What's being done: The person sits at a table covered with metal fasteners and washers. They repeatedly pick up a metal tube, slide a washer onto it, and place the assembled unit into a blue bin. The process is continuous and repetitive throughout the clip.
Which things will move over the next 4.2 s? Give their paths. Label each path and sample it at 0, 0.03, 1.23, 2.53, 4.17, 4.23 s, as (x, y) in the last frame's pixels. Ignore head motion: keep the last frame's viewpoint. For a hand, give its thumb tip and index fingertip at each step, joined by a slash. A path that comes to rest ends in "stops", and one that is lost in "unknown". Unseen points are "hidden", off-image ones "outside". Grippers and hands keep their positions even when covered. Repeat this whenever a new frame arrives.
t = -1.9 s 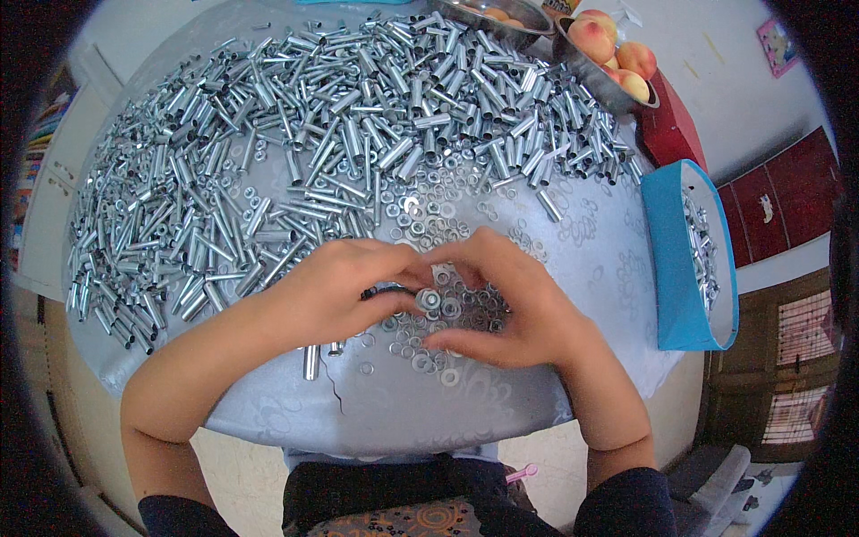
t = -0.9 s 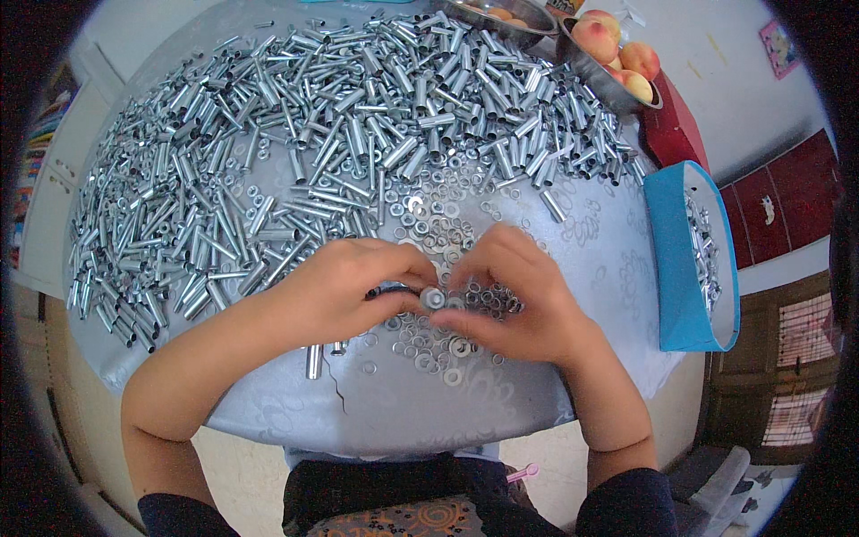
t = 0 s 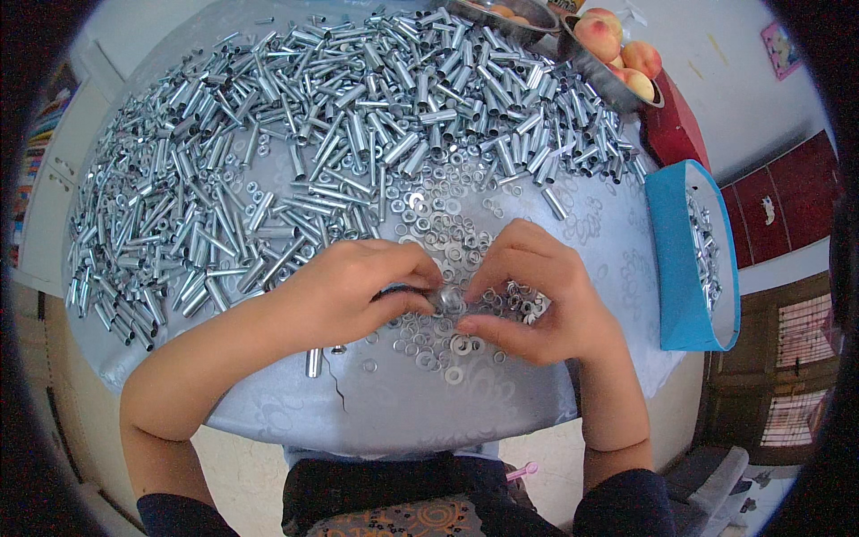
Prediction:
assembled metal anchor bolt with washer and nut: (432, 297) (429, 287) (419, 250) (407, 227) hidden hidden
left hand: (416, 309)/(431, 278) (416, 309)/(430, 277) (422, 271)/(412, 263) (408, 252)/(399, 278) (413, 279)/(432, 258) (410, 274)/(429, 257)
right hand: (472, 331)/(455, 270) (471, 326)/(454, 268) (462, 323)/(444, 209) (479, 309)/(449, 260) (722, 239)/(731, 205) (714, 244)/(723, 208)

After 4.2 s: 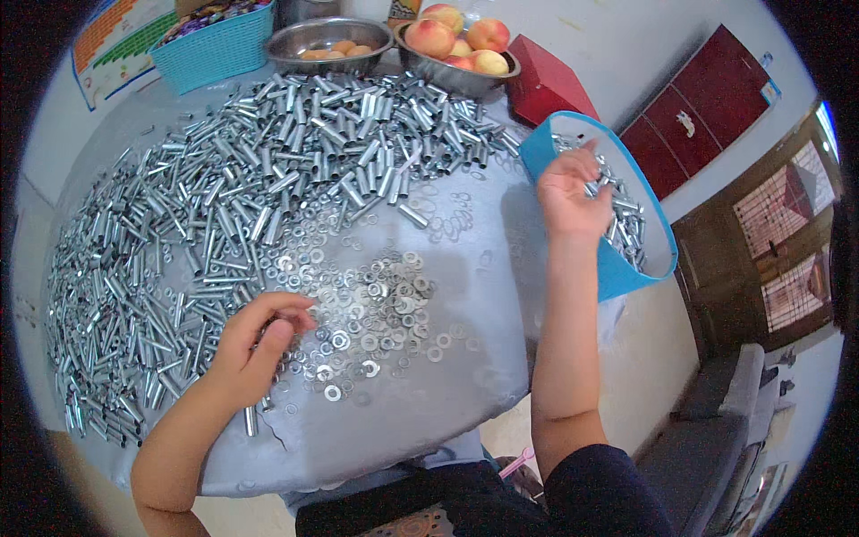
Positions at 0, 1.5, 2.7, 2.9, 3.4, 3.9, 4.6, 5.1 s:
left hand: (291, 326)/(306, 306) (286, 325)/(297, 303) (289, 313)/(300, 296) (237, 302)/(248, 284) (190, 268)/(191, 246) (195, 281)/(211, 247) (211, 301)/(221, 282) (247, 306)/(250, 285)
right hand: (609, 181)/(600, 143) (609, 214)/(605, 190) (619, 176)/(625, 154) (544, 193)/(555, 180) (364, 247)/(368, 189) (393, 252)/(379, 221) (347, 247)/(327, 224) (351, 239)/(340, 226)

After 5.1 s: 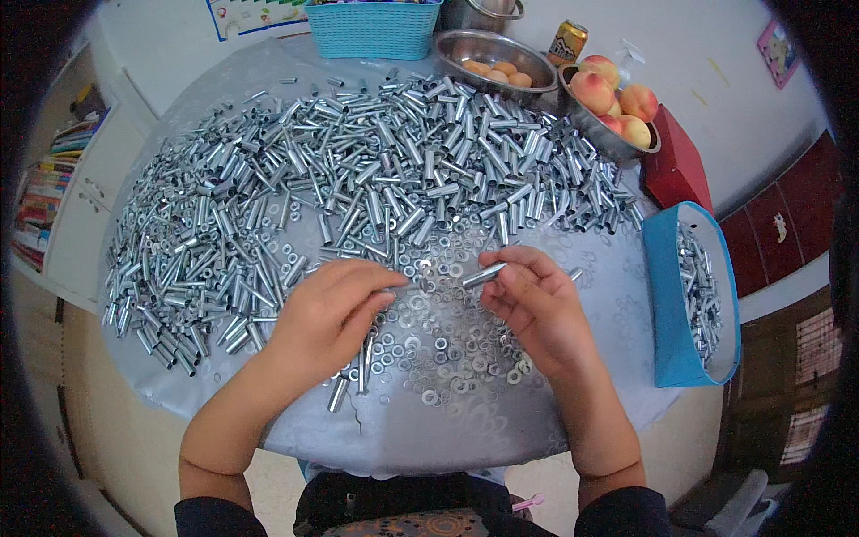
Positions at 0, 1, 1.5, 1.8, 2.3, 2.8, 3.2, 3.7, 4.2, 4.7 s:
silver metal tube sleeve: (483, 275) (450, 301) (444, 304) (436, 333) (430, 346) (406, 269) (409, 269) (425, 287) (433, 300) (435, 308)
silver threaded bolt: (389, 289) (397, 290) (412, 305) (421, 341) hidden hidden hidden hidden hidden hidden
flat metal washer: hidden hidden hidden hidden hidden hidden hidden (460, 285) (466, 297) (471, 306)
left hand: (385, 296)/(395, 279) (400, 299)/(402, 264) (418, 322)/(422, 288) (429, 362)/(429, 323) (427, 357)/(420, 339) (383, 265)/(386, 314) (389, 268)/(389, 315) (403, 288)/(410, 324) (412, 299)/(407, 337) (415, 309)/(406, 344)
right hand: (505, 271)/(495, 253) (472, 303)/(461, 282) (468, 307)/(460, 284) (447, 333)/(461, 309) (444, 375)/(453, 336) (463, 291)/(459, 254) (460, 305)/(451, 288) (467, 294)/(464, 274) (472, 303)/(463, 285) (474, 308)/(460, 290)

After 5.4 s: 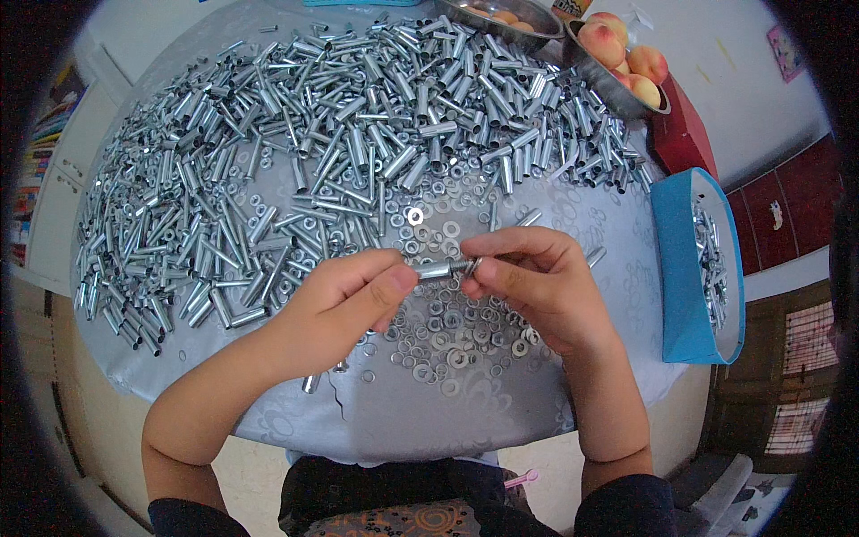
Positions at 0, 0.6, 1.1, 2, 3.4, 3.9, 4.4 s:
flat metal washer: (474, 267) (476, 273) (475, 274) (477, 274) (470, 268) (450, 266) (450, 276)
right hand: (478, 269)/(458, 247) (480, 277)/(460, 256) (481, 279)/(460, 256) (479, 279)/(479, 263) (481, 263)/(462, 251) (480, 265)/(460, 254) (457, 294)/(455, 261)

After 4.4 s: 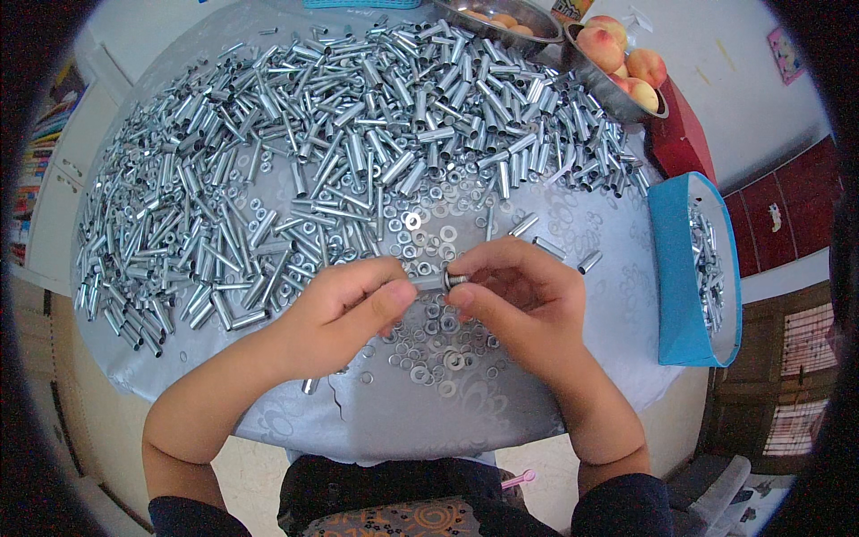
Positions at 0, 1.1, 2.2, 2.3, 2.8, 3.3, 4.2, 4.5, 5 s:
silver metal tube sleeve: (425, 282) (399, 235) (422, 264) (421, 264) (421, 272) (419, 272) (422, 276) (423, 280) (417, 272)
flat metal washer: (446, 281) (414, 220) (445, 257) (445, 257) (448, 269) (446, 272) (450, 276) (451, 280) (448, 272)
silver hex nut: hidden hidden (465, 250) (465, 250) (461, 268) (460, 274) (461, 275) (462, 281) (458, 271)
left hand: (407, 292)/(404, 315) (385, 250)/(407, 267) (405, 286)/(403, 299) (405, 286)/(403, 299) (412, 294)/(405, 282) stops
right hand: (452, 299)/(450, 266) (458, 287)/(441, 260) (469, 263)/(468, 234) (469, 264)/(468, 235) (464, 290)/(462, 252) (461, 294)/(458, 253) (460, 295)/(463, 259) (457, 307)/(457, 254) (453, 302)/(458, 279)

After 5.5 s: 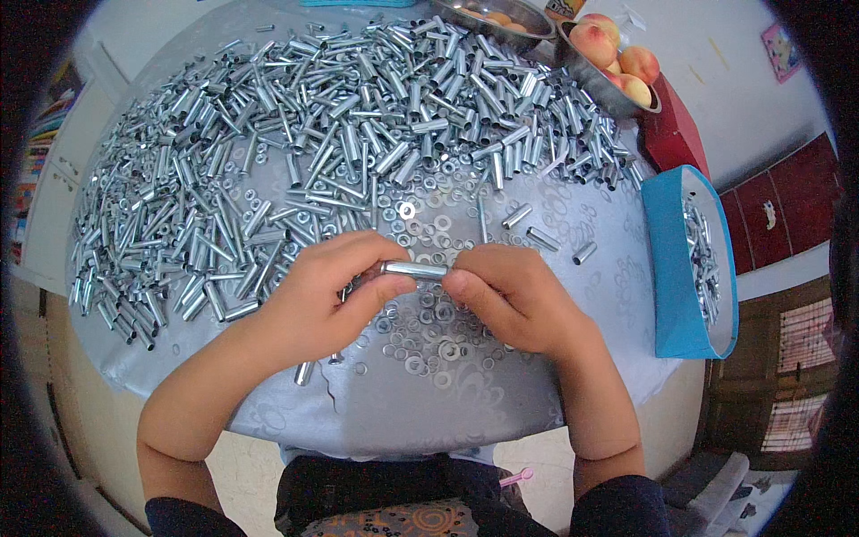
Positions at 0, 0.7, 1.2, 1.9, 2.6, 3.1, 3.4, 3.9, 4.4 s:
silver metal tube sleeve: (413, 270) (411, 258) (415, 269) (407, 265) (561, 166) hidden hidden hidden hidden
left hand: (402, 287)/(399, 267) (395, 276)/(398, 249) (392, 285)/(395, 256) (393, 283)/(390, 253) (373, 257)/(367, 204) (352, 241)/(358, 206) (332, 222)/(331, 168) (327, 240)/(270, 138) (332, 210)/(303, 154)
right hand: (445, 298)/(451, 278) (445, 286)/(449, 271) (447, 290)/(456, 272) (443, 283)/(451, 257) (587, 184)/(562, 165) (595, 163)/(574, 162) (560, 172)/(545, 170) (561, 178)/(545, 176) (506, 189)/(494, 190)

